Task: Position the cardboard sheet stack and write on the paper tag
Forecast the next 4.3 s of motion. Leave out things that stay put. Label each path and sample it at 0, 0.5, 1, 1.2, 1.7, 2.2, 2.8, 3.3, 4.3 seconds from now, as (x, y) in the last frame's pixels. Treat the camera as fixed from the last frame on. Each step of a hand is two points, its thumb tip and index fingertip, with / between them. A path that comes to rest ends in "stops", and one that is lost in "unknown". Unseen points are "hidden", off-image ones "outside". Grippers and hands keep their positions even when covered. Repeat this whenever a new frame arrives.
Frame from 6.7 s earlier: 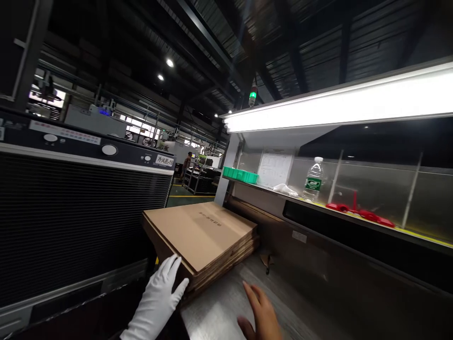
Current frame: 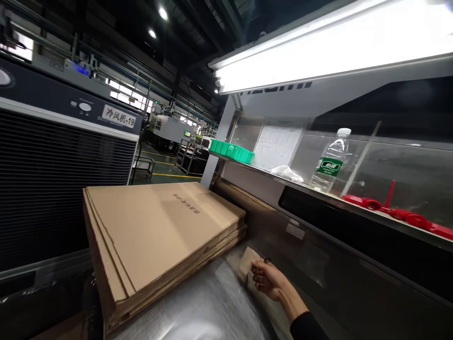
small brown paper tag: (248, 262) (260, 268) (261, 275) (262, 274) (260, 275) (260, 275) (259, 275) (259, 275) (247, 245)
black pen: (265, 263) (272, 268) (273, 269) (277, 263) (276, 266) (275, 264) (273, 265) (274, 265) hidden
left hand: (235, 314)/(236, 293) (256, 286)/(253, 266) (260, 295)/(260, 281) (259, 295)/(261, 282) (259, 297)/(262, 282) (258, 296)/(262, 282) (258, 296)/(262, 283) (259, 296)/(262, 283) (248, 257)/(248, 252)
right hand: (252, 260)/(253, 264) (262, 266)/(264, 271) (267, 262)/(267, 261) (267, 253)/(267, 263) (261, 255)/(263, 269) (259, 258)/(262, 271) stops

